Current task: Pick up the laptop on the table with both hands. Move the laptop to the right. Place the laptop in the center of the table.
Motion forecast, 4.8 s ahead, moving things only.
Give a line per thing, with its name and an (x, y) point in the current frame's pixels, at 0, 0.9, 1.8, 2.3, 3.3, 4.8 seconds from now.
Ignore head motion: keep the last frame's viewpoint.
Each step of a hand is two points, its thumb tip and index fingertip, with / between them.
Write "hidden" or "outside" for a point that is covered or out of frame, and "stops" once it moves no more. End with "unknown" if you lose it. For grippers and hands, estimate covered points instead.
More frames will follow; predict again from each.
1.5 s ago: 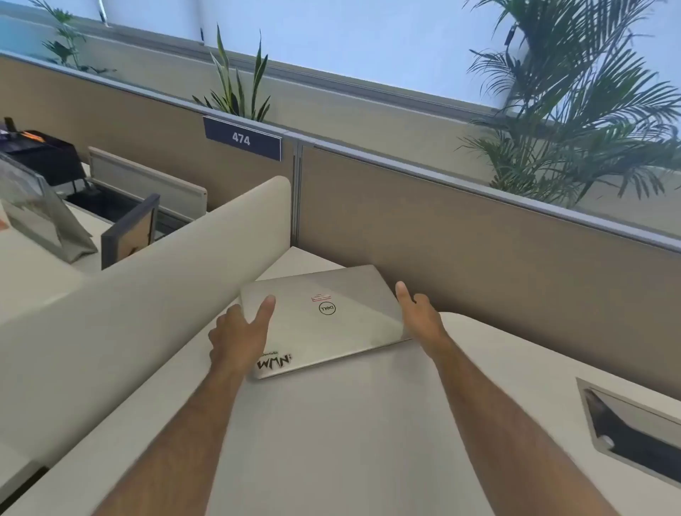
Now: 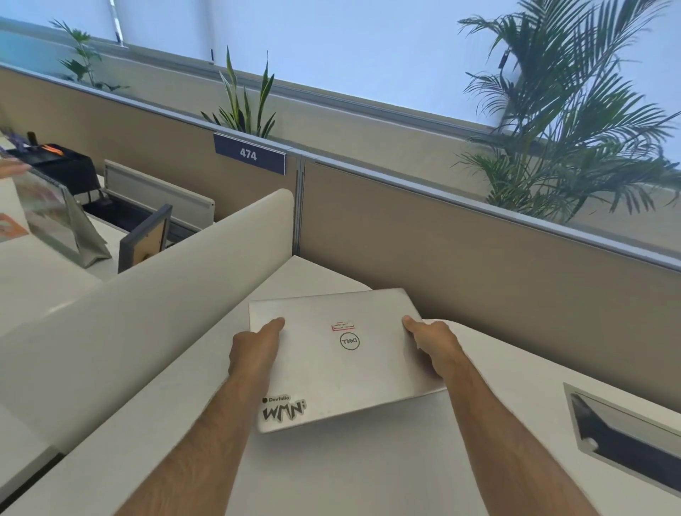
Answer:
silver Dell laptop: (348, 353) (434, 501) outside outside outside outside
left hand: (277, 317)/(264, 335) (335, 432)/(302, 450) outside outside outside outside
right hand: (405, 316)/(417, 337) (524, 442)/(542, 464) outside outside outside outside

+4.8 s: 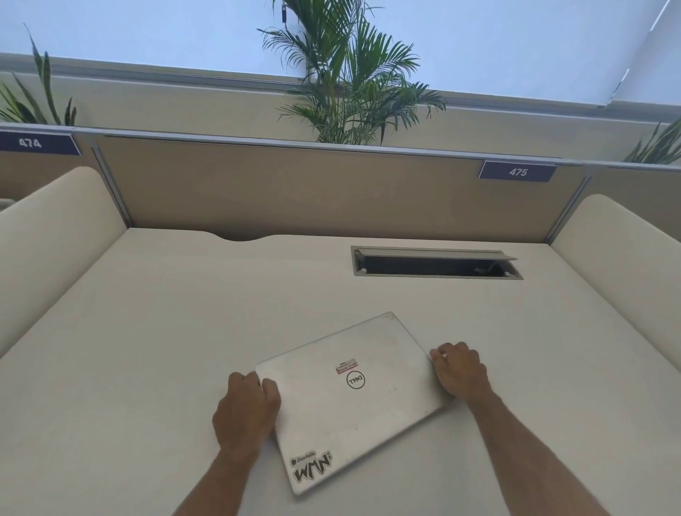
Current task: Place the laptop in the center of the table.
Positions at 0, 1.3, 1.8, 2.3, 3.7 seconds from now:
silver Dell laptop: (351, 394) (351, 387) (351, 384) (352, 363) (351, 333)
left hand: (260, 383)/(260, 395) (267, 365)/(275, 368) (269, 354)/(278, 358) (275, 334)/(282, 336) (283, 307)/(288, 314)
right hand: (435, 351)/(439, 356) (411, 366)/(427, 370) (413, 373)/(432, 378) (410, 355)/(421, 361) (404, 323)/(424, 326)

